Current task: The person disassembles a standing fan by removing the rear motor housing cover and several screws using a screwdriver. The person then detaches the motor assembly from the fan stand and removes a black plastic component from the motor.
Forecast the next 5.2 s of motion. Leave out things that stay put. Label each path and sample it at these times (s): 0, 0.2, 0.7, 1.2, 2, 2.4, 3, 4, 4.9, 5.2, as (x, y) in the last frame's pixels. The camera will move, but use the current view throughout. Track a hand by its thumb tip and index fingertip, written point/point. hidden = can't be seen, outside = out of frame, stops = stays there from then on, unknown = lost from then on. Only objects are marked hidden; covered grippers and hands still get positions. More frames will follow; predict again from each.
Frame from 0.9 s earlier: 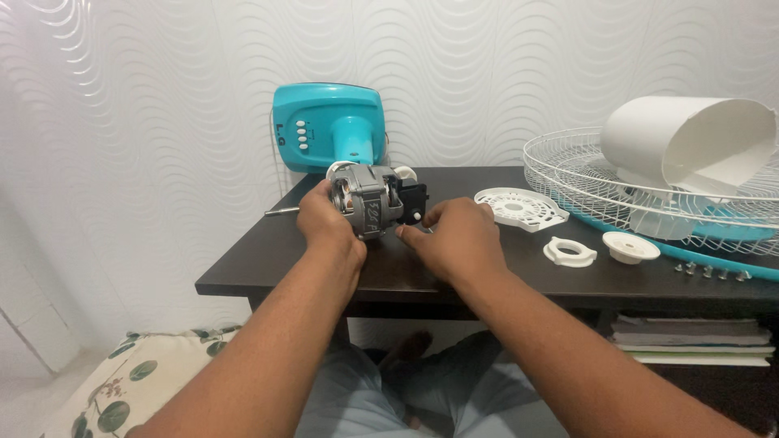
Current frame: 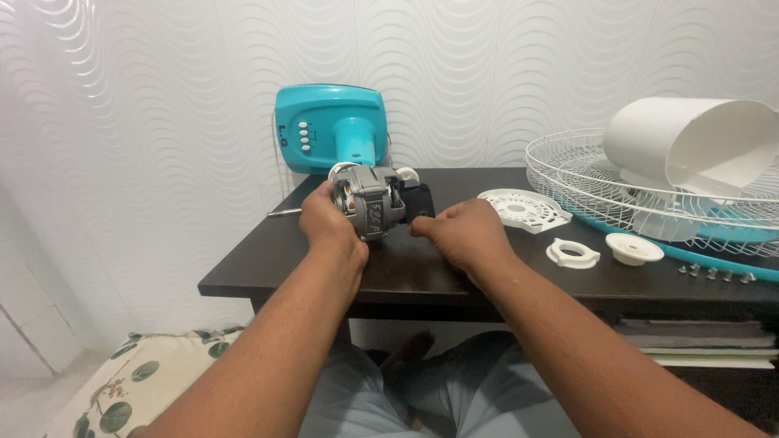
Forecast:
black plastic gearbox cover: (417, 202) (430, 204) (480, 241) (479, 247) (476, 259) stops
right hand: (414, 227)/(433, 243) (435, 226)/(448, 240) (503, 247)/(510, 246) (506, 247)/(506, 244) (493, 248)/(494, 243) (516, 226)/(526, 223) (754, 269)/(742, 266) (751, 278)/(747, 279) (748, 280)/(723, 272) (746, 274)/(725, 263)

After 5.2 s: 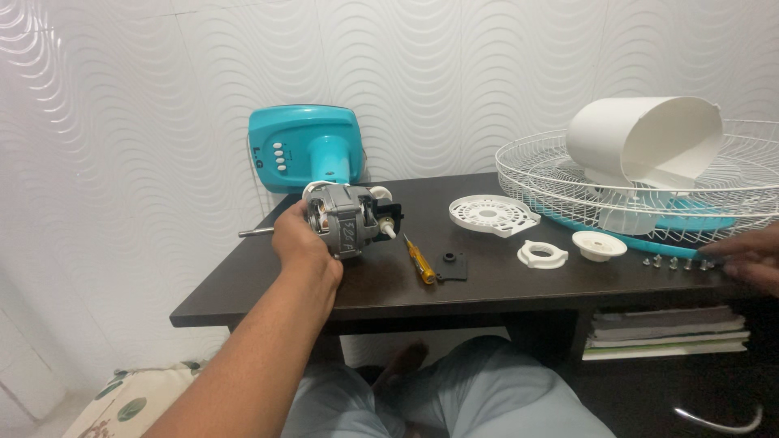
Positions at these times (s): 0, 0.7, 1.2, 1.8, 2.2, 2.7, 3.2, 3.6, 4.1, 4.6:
white plastic gear shaft: (387, 226) (387, 226) (387, 226) (387, 226) (386, 227) (386, 228) (391, 234) (397, 234) (430, 222) (431, 218)
left hand: (301, 206)/(320, 191) (300, 205)/(319, 192) (298, 204)/(318, 192) (296, 201)/(315, 195) (297, 202)/(316, 196) (302, 200)/(320, 196) (303, 199)/(320, 195) (302, 200)/(319, 196) (312, 203)/(326, 200) (288, 195)/(245, 223)
right hand: (711, 261)/(691, 252) (711, 262)/(705, 249) (552, 243)/(566, 248) (388, 262)/(402, 237) (380, 243)/(404, 242) (383, 236)/(400, 240) (391, 247)/(409, 249) (398, 248)/(421, 252) (439, 234)/(453, 235) (444, 233)/(456, 236)

